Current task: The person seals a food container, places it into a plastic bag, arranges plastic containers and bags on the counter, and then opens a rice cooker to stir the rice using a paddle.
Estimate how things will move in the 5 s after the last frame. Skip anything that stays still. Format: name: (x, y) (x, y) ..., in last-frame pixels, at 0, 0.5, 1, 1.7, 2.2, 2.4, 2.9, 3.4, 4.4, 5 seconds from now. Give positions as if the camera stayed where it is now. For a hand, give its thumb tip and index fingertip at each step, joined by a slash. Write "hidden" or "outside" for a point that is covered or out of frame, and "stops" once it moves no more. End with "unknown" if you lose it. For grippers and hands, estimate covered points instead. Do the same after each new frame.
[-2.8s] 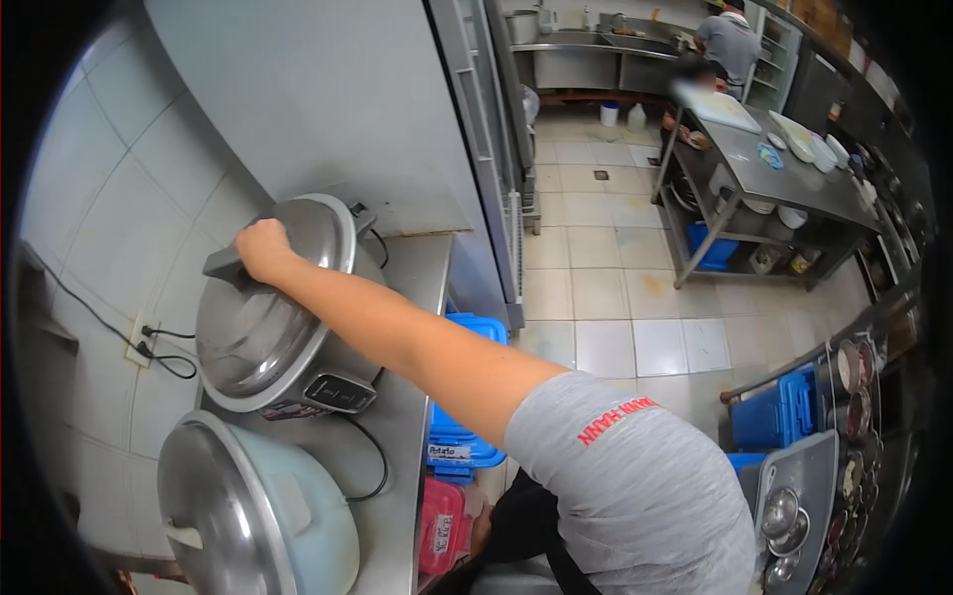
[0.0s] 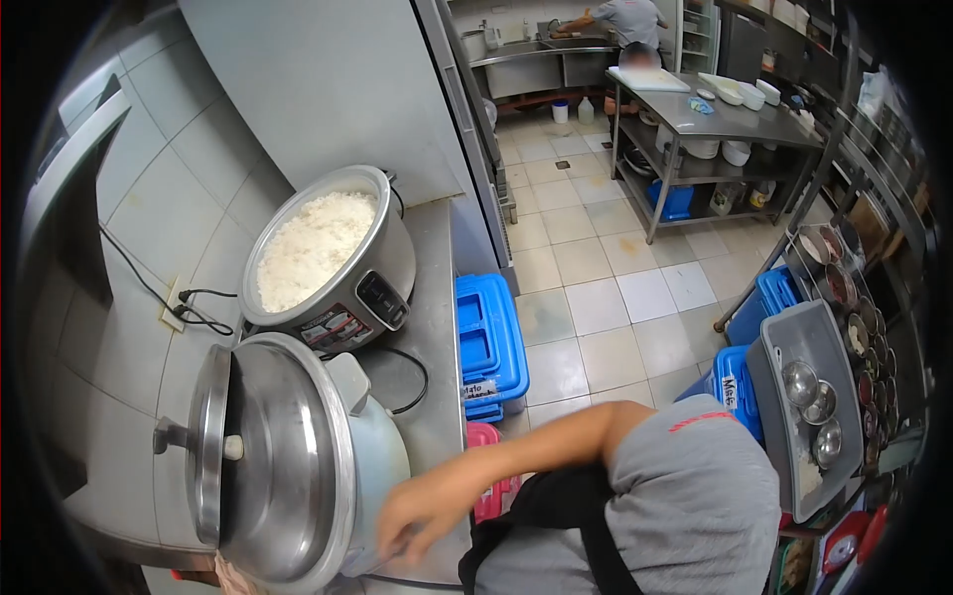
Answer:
white slotted rice paddle: hidden hidden (311, 375) (565, 256) (464, 204) (490, 222) (600, 288) (591, 278) (542, 243) (370, 186)

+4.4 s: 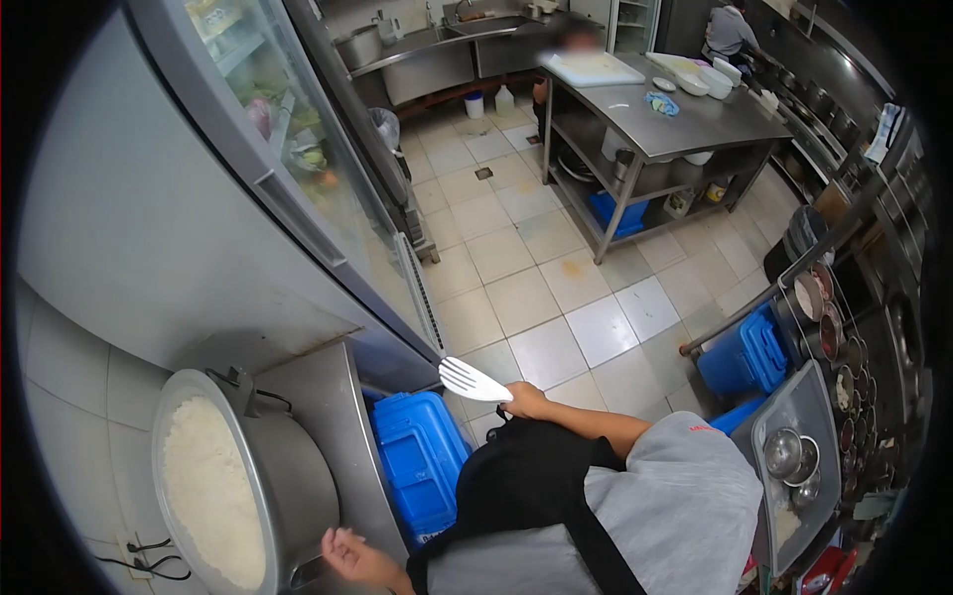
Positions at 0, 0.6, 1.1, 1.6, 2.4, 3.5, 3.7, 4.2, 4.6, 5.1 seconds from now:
white slotted rice paddle: (484, 387) (233, 529) (269, 529) (525, 313) (492, 249) (140, 462) (154, 470) (143, 472) (190, 488) (175, 483)
left hand: (341, 533)/(330, 529) (424, 468)/(410, 462) (417, 474)/(402, 471) (394, 478)/(387, 475) (362, 501)/(348, 501) (287, 572)/outside (300, 552)/outside (300, 553)/outside (301, 553)/outside (296, 549)/(282, 589)
right hand: (500, 403)/(498, 395) (246, 580)/(236, 572) (316, 514)/(307, 508) (522, 339)/(526, 339) (507, 277)/(513, 278) (145, 465)/(145, 458) (152, 470)/(151, 462) (162, 482)/(159, 479) (207, 500)/(204, 495) (207, 499)/(206, 492)

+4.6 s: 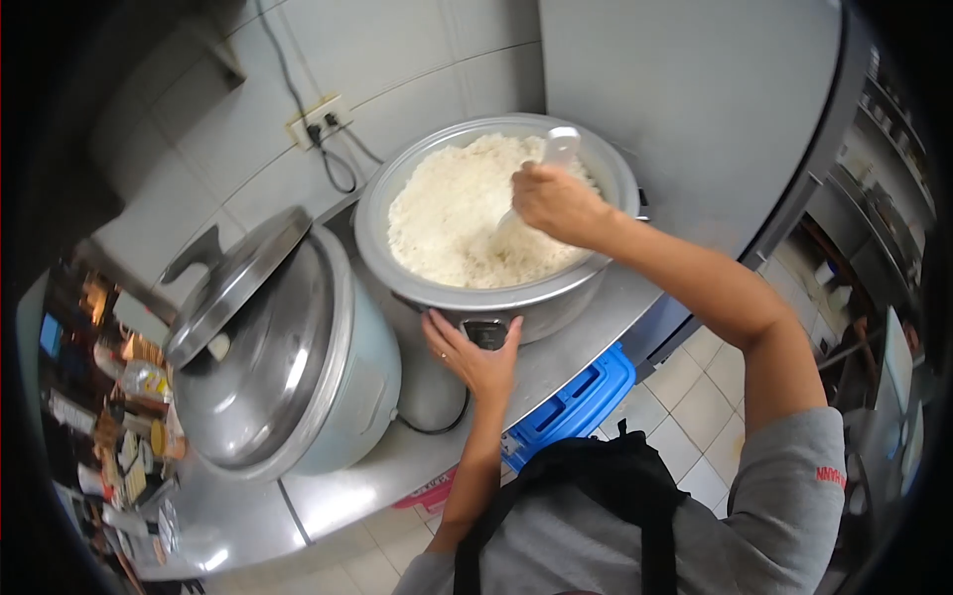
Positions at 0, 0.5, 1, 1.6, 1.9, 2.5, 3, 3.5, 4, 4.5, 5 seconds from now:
white slotted rice paddle: (539, 181) (523, 161) (540, 170) (531, 88) (504, 93) (541, 141) (493, 103) (511, 149) (445, 118) (483, 138) (517, 113)
left hand: (509, 323)/(434, 312) (510, 315)/(449, 312) (505, 323)/(458, 319) (503, 317)/(454, 315) (507, 316)/(458, 315) (517, 322)/(453, 316) stops
right hand: (537, 204)/(537, 199) (525, 203)/(528, 199) (540, 212)/(543, 208) (530, 115)/(531, 111) (507, 118)/(510, 116) (543, 149)/(543, 148) (493, 106)/(497, 105) (509, 164)/(513, 163) (444, 117)/(451, 118) (479, 159)/(487, 157) (512, 118)/(513, 113)

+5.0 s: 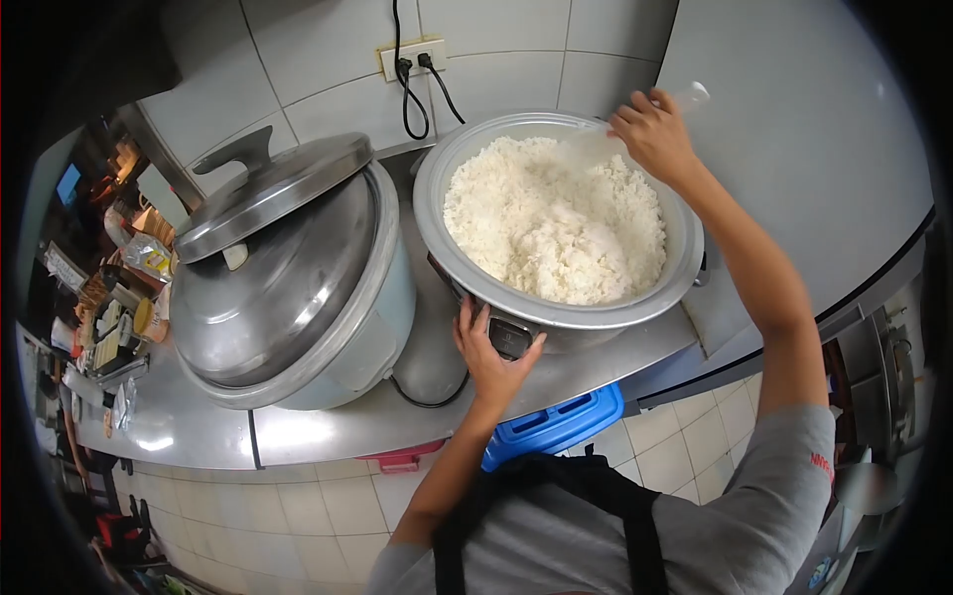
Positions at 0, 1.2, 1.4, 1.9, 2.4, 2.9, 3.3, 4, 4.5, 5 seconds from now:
white slotted rice paddle: (625, 131) (527, 108) (536, 117) (593, 176) (494, 124) (557, 184) (518, 112) (564, 159) (548, 106) (595, 155)
right hand: (619, 133)/(621, 129) (525, 115)/(527, 109) (530, 129)/(533, 128) (585, 197)/(587, 188) (481, 148)/(489, 141) (553, 206)/(559, 198) (514, 117)/(520, 119) (554, 192)/(562, 183) (545, 118)/(553, 118) (571, 179)/(586, 172)

